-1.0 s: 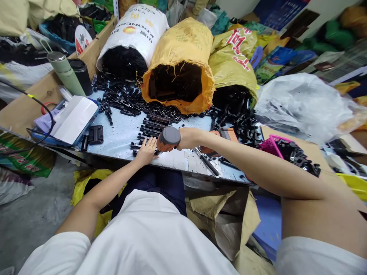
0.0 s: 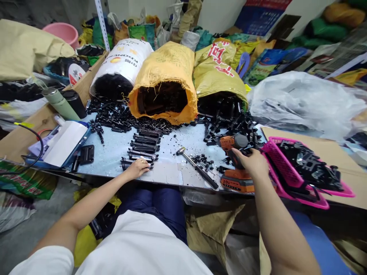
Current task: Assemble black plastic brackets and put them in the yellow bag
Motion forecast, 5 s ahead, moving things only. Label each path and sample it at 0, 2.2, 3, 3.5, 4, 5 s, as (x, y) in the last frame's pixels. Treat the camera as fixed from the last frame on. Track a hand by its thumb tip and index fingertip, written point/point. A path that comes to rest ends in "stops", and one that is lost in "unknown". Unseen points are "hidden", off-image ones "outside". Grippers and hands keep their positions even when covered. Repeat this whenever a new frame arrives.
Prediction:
pile of small black plastic parts: (110, 115) (110, 115) (119, 119) (118, 120) (124, 127) (122, 127)
left hand: (149, 169)/(150, 168) (82, 200)/(84, 201) (101, 97)/(95, 98) (108, 103)/(100, 100) (121, 115)/(116, 112) (138, 113)/(126, 104)
right hand: (234, 150)/(246, 148) (90, 220)/(93, 209) (163, 171)/(165, 168) unknown

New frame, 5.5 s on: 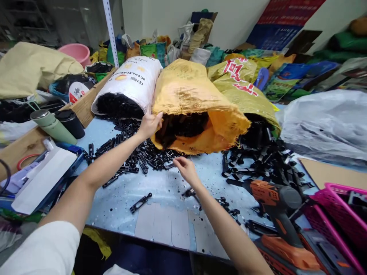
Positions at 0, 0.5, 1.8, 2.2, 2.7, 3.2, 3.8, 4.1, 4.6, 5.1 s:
black plastic channel bracket: hidden hidden (165, 228) (167, 225) (163, 225) (151, 214) (138, 214) (144, 214) (143, 214) (141, 218)
short black plastic link: (140, 202) (143, 198) (150, 227) (153, 230) hidden hidden (133, 249) stops
long black plastic lever: hidden hidden hidden hidden hidden (221, 166) (167, 210) (170, 214) (171, 250) (164, 242)
left hand: (162, 109)/(160, 122) (145, 200)/(144, 193) (153, 225)/(156, 204) (156, 229)/(161, 217) (148, 211)/(152, 201) (152, 219)/(157, 206) (169, 207)/(172, 207) (162, 223)/(164, 214) (159, 221)/(162, 214) (159, 238)/(158, 220)
right hand: (175, 159)/(173, 160) (171, 131)/(180, 132) (164, 214)/(160, 197) (163, 231)/(161, 208) (159, 210)/(158, 194) (220, 172)/(223, 167) (172, 212)/(178, 197) (169, 217)/(174, 211) (178, 247)/(177, 235) (171, 241)/(173, 230)

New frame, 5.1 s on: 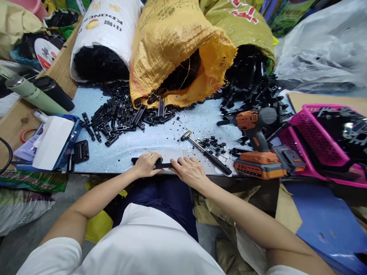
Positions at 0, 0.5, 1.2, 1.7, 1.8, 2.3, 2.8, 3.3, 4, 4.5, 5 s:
black plastic channel bracket: (146, 161) (157, 157) (157, 157) (157, 157) (157, 157) (158, 159) (162, 158) (160, 161) (173, 199) (148, 133) (149, 132)
black plastic channel bracket: (162, 108) (162, 108) (162, 108) (162, 108) (162, 108) (162, 108) (162, 108) (162, 108) (162, 108) (159, 105) (171, 133)
short black plastic link: (112, 140) (112, 140) (112, 140) (112, 140) (112, 140) (112, 140) (112, 140) (112, 140) (112, 140) (112, 140) (117, 133)
long black plastic lever: (166, 166) (175, 165) (175, 166) (175, 166) (175, 166) (174, 166) (175, 166) (170, 167) hidden hidden hidden
left hand: (163, 170)/(160, 159) (155, 119)/(157, 117) (140, 151)/(143, 150) (142, 151)/(144, 150) (141, 152)/(144, 150) (142, 157)/(147, 155) (156, 167)/(159, 157) (159, 154)/(153, 157) (156, 206)/(172, 177) (134, 128)/(133, 123) (127, 133)/(123, 129)
right hand: (172, 167)/(173, 162) (178, 167)/(178, 162) (173, 139)/(173, 139) (172, 156)/(171, 154) (171, 158)/(169, 157) (173, 169)/(169, 159) (174, 167)/(183, 163) (168, 169)/(177, 166) (178, 168)/(164, 156) (157, 110)/(163, 101) (163, 138)/(167, 134)

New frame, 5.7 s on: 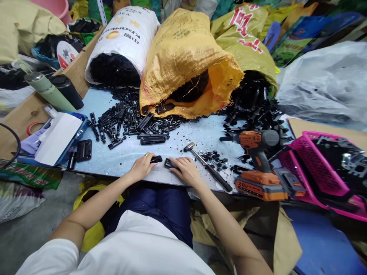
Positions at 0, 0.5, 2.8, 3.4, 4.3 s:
black plastic channel bracket: (171, 163) (171, 163) (168, 165) (166, 167) (154, 168)
short black plastic link: (155, 159) (162, 153) hidden hidden hidden
left hand: (155, 162)/(156, 157) (161, 156)/(163, 148) (159, 166)/(167, 163) (166, 162)/(167, 154) (171, 179)/(168, 169)
right hand: (173, 169)/(172, 159) (170, 152)/(167, 145) unknown

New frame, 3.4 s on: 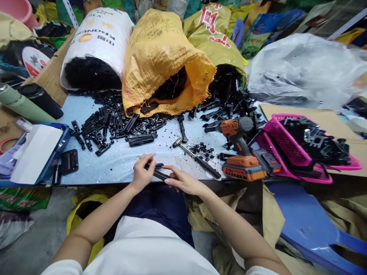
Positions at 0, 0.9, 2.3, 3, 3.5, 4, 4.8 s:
black plastic channel bracket: (155, 166) (144, 169) (153, 165) (153, 166) (156, 166) (158, 167) (169, 232)
long black plastic lever: (165, 178) (163, 173) (177, 171) (170, 172) (168, 171) (170, 171) hidden
left hand: (154, 160)/(155, 152) (162, 176)/(158, 167) (136, 162)/(138, 158) (136, 165)/(142, 161) (151, 172)/(154, 163) (158, 174)/(160, 163) (141, 228)/(165, 206)
right hand: (167, 180)/(162, 170) (169, 174)/(171, 172) (192, 145)/(191, 143) (166, 165)/(163, 165) (168, 167)/(165, 167) (170, 174)/(167, 165) (150, 206)/(146, 191)

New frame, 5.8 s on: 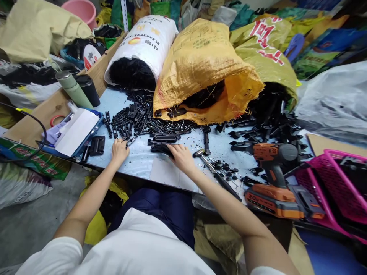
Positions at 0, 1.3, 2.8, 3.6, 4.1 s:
black plastic channel bracket: (166, 150) (179, 165) (162, 169) (162, 170) (169, 170)
short black plastic link: (130, 142) (172, 157) hidden hidden (162, 175)
long black plastic lever: (206, 140) (206, 140) (179, 182) (181, 180) (188, 181)
left hand: (127, 147)/(127, 142) (171, 159)/(175, 148) (178, 192)/(177, 172) (180, 187)/(177, 173) (178, 123)/(180, 124)
right hand: (169, 156)/(167, 146) (176, 161)/(177, 147) (181, 186)/(183, 184) (185, 183)/(188, 181) (196, 170)/(196, 168)

